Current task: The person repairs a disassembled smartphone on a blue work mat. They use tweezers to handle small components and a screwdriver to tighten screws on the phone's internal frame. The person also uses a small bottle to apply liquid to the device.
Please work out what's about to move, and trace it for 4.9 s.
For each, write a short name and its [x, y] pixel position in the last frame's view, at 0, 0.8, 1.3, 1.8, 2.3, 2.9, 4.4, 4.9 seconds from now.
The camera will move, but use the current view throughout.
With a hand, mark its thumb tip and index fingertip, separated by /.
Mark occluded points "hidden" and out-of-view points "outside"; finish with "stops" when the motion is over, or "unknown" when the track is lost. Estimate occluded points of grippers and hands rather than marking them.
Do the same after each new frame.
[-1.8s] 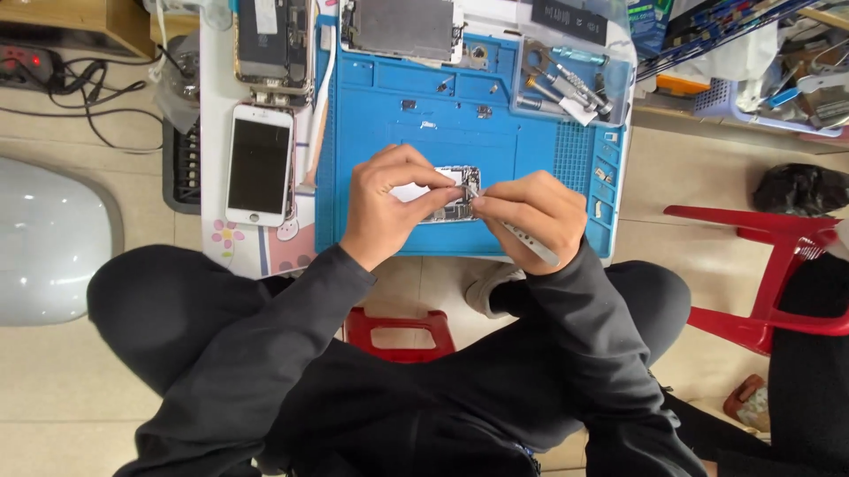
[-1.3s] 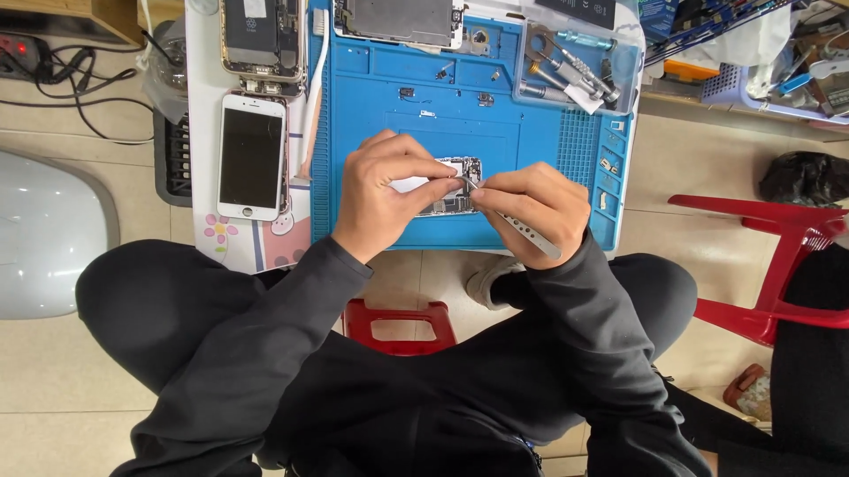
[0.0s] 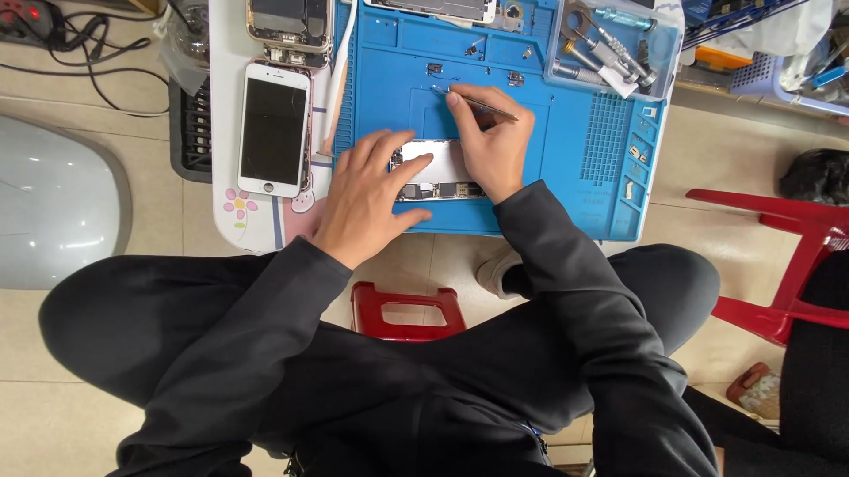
opened phone chassis: [440, 171] [455, 171] [457, 171] [458, 191] [485, 178] [478, 192] [480, 186] [478, 184]
metal tweezers: [480, 105] [528, 143] [629, 216] [602, 188] [599, 168] stops
left hand: [428, 211]/[426, 158] [445, 207]/[447, 163] [433, 202]/[437, 170] [442, 200]/[448, 190] [477, 184]/[479, 184] [466, 161]/[461, 142] [471, 142]/[464, 138] [474, 142]/[466, 139]
right hand: [451, 96]/[448, 90] [479, 114]/[480, 100] [561, 182]/[558, 178] [574, 178]/[560, 175] [541, 171]/[529, 167] [504, 166]/[503, 185] [634, 53]/[633, 57] [632, 60]/[638, 59]

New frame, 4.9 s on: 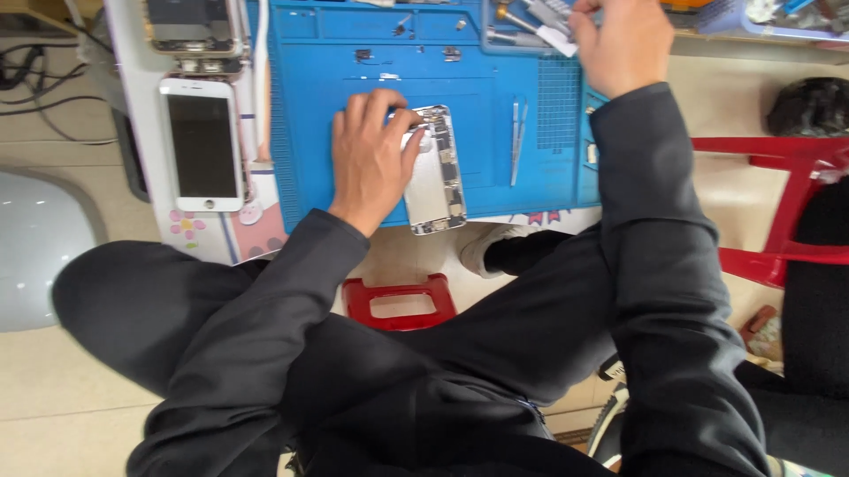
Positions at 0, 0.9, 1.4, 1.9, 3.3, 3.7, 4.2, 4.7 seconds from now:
silver precision screwdriver: [560, 11] [505, 122] [496, 96] [479, 99] [453, 104] [451, 108] stops
left hand: [421, 128]/[412, 126] [450, 191]/[425, 132] [452, 193]/[435, 140] stops
right hand: [581, 15]/[586, 14] [484, 109]/[500, 105] [473, 95]/[483, 100] [457, 102]/[458, 108] [448, 110]/[446, 76] [458, 103]/[448, 66] [455, 99]/[451, 65] [455, 105]/[444, 71]

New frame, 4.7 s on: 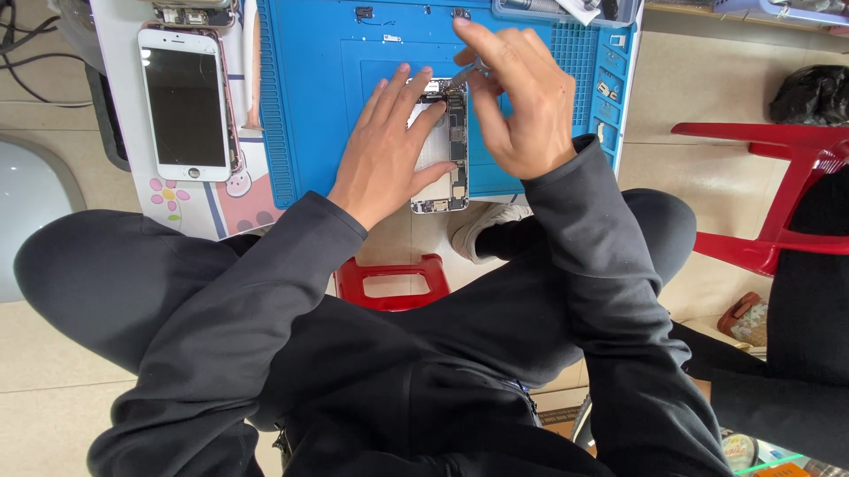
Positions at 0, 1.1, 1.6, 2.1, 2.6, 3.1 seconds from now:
silver precision screwdriver: [466, 74] [465, 75] [484, 59] [498, 59] outside outside
left hand: [455, 163]/[443, 108] [454, 164]/[442, 107] [447, 149]/[436, 102] [435, 107]/[436, 102] [440, 109]/[441, 106] [430, 106]/[439, 102]
right hand: [468, 69]/[460, 28] [459, 75]/[463, 31] [480, 62]/[508, 6] [482, 67]/outside outside outside

